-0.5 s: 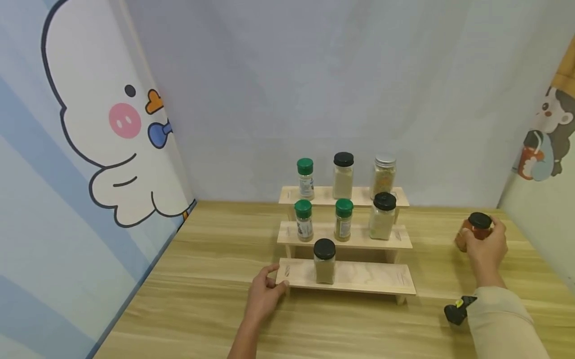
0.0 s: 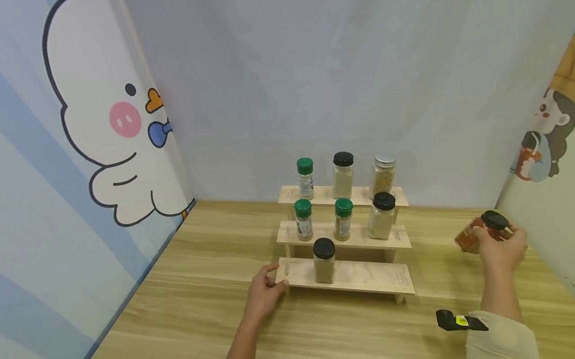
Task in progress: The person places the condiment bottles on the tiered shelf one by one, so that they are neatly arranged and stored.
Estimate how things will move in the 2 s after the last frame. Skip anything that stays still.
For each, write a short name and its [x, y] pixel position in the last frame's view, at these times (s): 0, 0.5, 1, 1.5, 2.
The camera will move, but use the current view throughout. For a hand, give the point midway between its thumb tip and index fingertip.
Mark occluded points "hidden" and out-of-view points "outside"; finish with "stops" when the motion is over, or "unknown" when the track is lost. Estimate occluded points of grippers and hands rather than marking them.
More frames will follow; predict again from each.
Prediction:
red-brown spice jar with black lid: [481, 232] [442, 256] [406, 264] [376, 263] [364, 263]
right hand: [473, 221] [433, 242] [399, 250] [369, 249] [358, 249]

